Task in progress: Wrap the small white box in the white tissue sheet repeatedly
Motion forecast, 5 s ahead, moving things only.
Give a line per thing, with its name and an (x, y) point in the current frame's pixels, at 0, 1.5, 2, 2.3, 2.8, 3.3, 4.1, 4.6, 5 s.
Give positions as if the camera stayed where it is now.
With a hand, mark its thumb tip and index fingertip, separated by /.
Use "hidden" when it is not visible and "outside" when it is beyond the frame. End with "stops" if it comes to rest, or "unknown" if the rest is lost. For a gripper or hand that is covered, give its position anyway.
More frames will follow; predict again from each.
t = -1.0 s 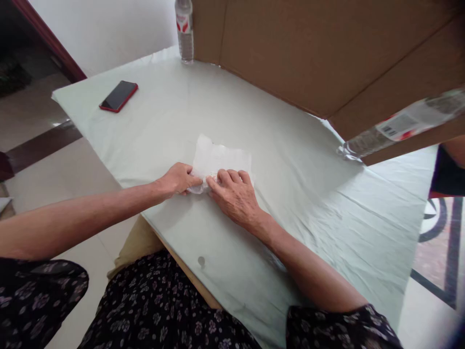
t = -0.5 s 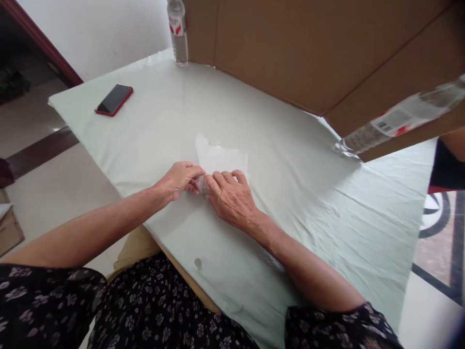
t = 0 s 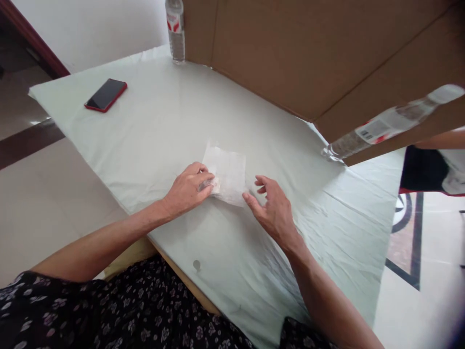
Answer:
white tissue sheet: (225, 174) (211, 170) (213, 171) (214, 169) (215, 170) (212, 170) (210, 190) (210, 197) (211, 197)
small white box: (214, 185) hidden hidden hidden hidden hidden hidden hidden (210, 201)
left hand: (209, 184)/(214, 181) (209, 191)/(217, 182) (211, 188)/(215, 182) (211, 188)/(216, 178) (211, 187)/(223, 181) (211, 187)/(221, 181) (207, 189)/(209, 171) (197, 198)/(213, 181) (210, 192)/(205, 197)
right hand: (244, 192)/(251, 178) (223, 185)/(231, 158) (231, 186)/(231, 161) (225, 174)/(223, 153) (225, 162)/(229, 151) (212, 155)/(218, 158) (217, 195)/(209, 194) (218, 201)/(206, 194) (215, 203)/(214, 182)

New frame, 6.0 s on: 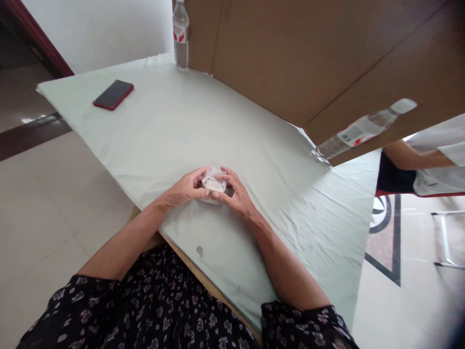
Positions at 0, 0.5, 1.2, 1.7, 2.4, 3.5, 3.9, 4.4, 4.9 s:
white tissue sheet: (214, 184) (214, 186) (210, 193) (211, 192) (209, 191) (215, 183) stops
left hand: (213, 192)/(218, 172) (212, 191)/(219, 175) (210, 193)/(219, 182) (212, 189)/(216, 181) (212, 185)/(215, 181) (204, 192)/(208, 161) (206, 190)/(209, 161) (205, 189)/(211, 165) (202, 188)/(206, 161)
right hand: (211, 194)/(214, 180) (212, 191)/(219, 171) (210, 181)/(213, 172) (220, 175)/(219, 180) (220, 196)/(214, 194) (214, 198)/(225, 165) (214, 193)/(222, 167) (213, 191)/(212, 176) (228, 184)/(229, 170)

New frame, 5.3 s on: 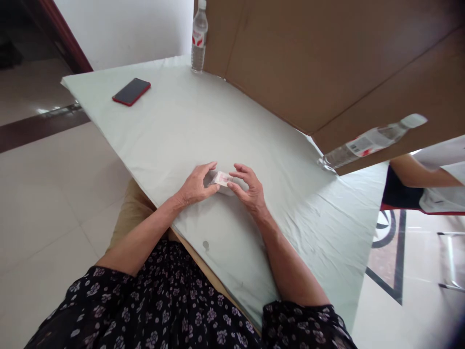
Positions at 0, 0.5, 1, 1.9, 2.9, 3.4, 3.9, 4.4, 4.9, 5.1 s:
white tissue sheet: (223, 181) (222, 181) (228, 179) (226, 175) (231, 170) (229, 166) (232, 171) (227, 180) (226, 181) (222, 181)
small white box: (223, 181) (223, 181) (227, 184) (233, 185) (233, 185) (233, 185) (233, 185) (233, 185) (261, 176) (277, 187)
left hand: (217, 186)/(217, 163) (218, 183)/(219, 170) (226, 186)/(224, 160) (220, 166)/(226, 164) (226, 175)/(216, 168) (201, 161)/(200, 167) (219, 170)/(221, 162) (216, 182)/(209, 180) (212, 201)/(208, 182) (209, 200)/(206, 182)
right hand: (227, 183)/(228, 175) (226, 171)/(223, 174) (239, 151)/(237, 155) (230, 171)/(232, 172) (239, 165)/(236, 171) (250, 162)/(248, 166) (242, 168)/(242, 162) (238, 200)/(234, 201) (256, 182)/(259, 170) (273, 189)/(280, 178)

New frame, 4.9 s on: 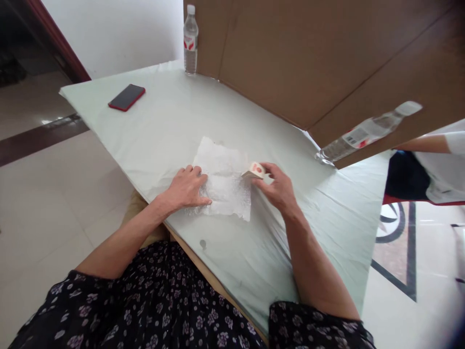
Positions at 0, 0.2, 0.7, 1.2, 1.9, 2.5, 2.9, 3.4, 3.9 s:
white tissue sheet: (222, 179) (218, 180) (218, 180) (219, 180) (219, 182) (219, 182) (219, 182) (217, 181) (219, 168)
small white box: (254, 172) (273, 183) (274, 184) (274, 184) (246, 177) (219, 177) stops
left hand: (208, 200)/(204, 182) (205, 199)/(202, 181) (200, 198)/(201, 178) (211, 197)/(213, 178) (212, 197)/(211, 169) (212, 198)/(210, 169) (212, 199)/(210, 169) (193, 211)/(205, 194) (214, 176)/(213, 178)
right hand: (251, 178)/(254, 167) (269, 186)/(277, 174) (220, 208)/(221, 179) (225, 208)/(225, 181) (241, 183)/(243, 168) (220, 184)/(217, 169) (218, 185)/(216, 169) (226, 215)/(220, 206) (230, 174)/(232, 178)

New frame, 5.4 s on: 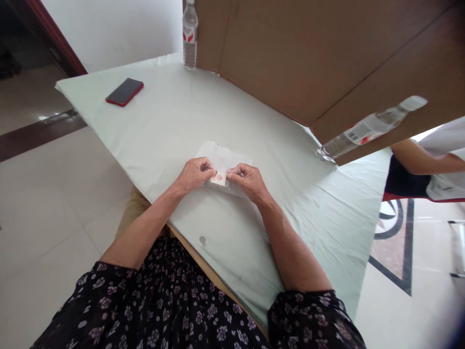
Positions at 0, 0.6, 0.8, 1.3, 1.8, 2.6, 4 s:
left hand: (215, 172)/(212, 173) (218, 174)/(212, 174) (217, 173)/(212, 174) (218, 173)/(213, 174) (217, 177)/(212, 180) (218, 178)/(214, 180) (193, 174)/(187, 165)
right hand: (227, 175)/(233, 178) (228, 178)/(235, 180) (229, 178)/(235, 181) (230, 175)/(234, 178) (238, 170)/(234, 184) (232, 175)/(228, 174) (212, 189)/(212, 184)

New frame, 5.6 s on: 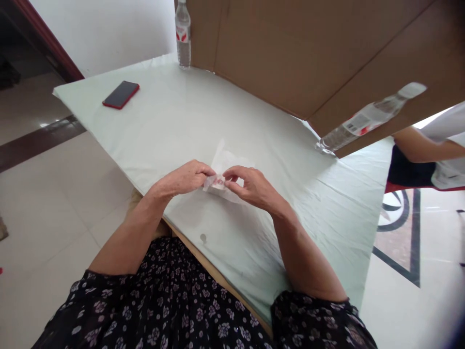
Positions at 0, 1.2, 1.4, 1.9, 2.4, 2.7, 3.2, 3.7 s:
white tissue sheet: (227, 173) (223, 170) (222, 170) (220, 168) (217, 168) (217, 168) (219, 171) (219, 174)
left hand: (202, 178)/(214, 184) (216, 187)/(218, 186) (217, 187)/(219, 187) (216, 187)/(220, 186) (217, 185)/(217, 175) (217, 182)/(216, 180) (218, 184)/(218, 179) (220, 183)/(226, 179)
right hand: (227, 182)/(223, 182) (231, 181)/(241, 159) (230, 179)/(240, 156) (223, 175)/(232, 158) (225, 187)/(225, 163) (231, 182)/(229, 161) (229, 160)/(219, 158) (221, 165)/(215, 158)

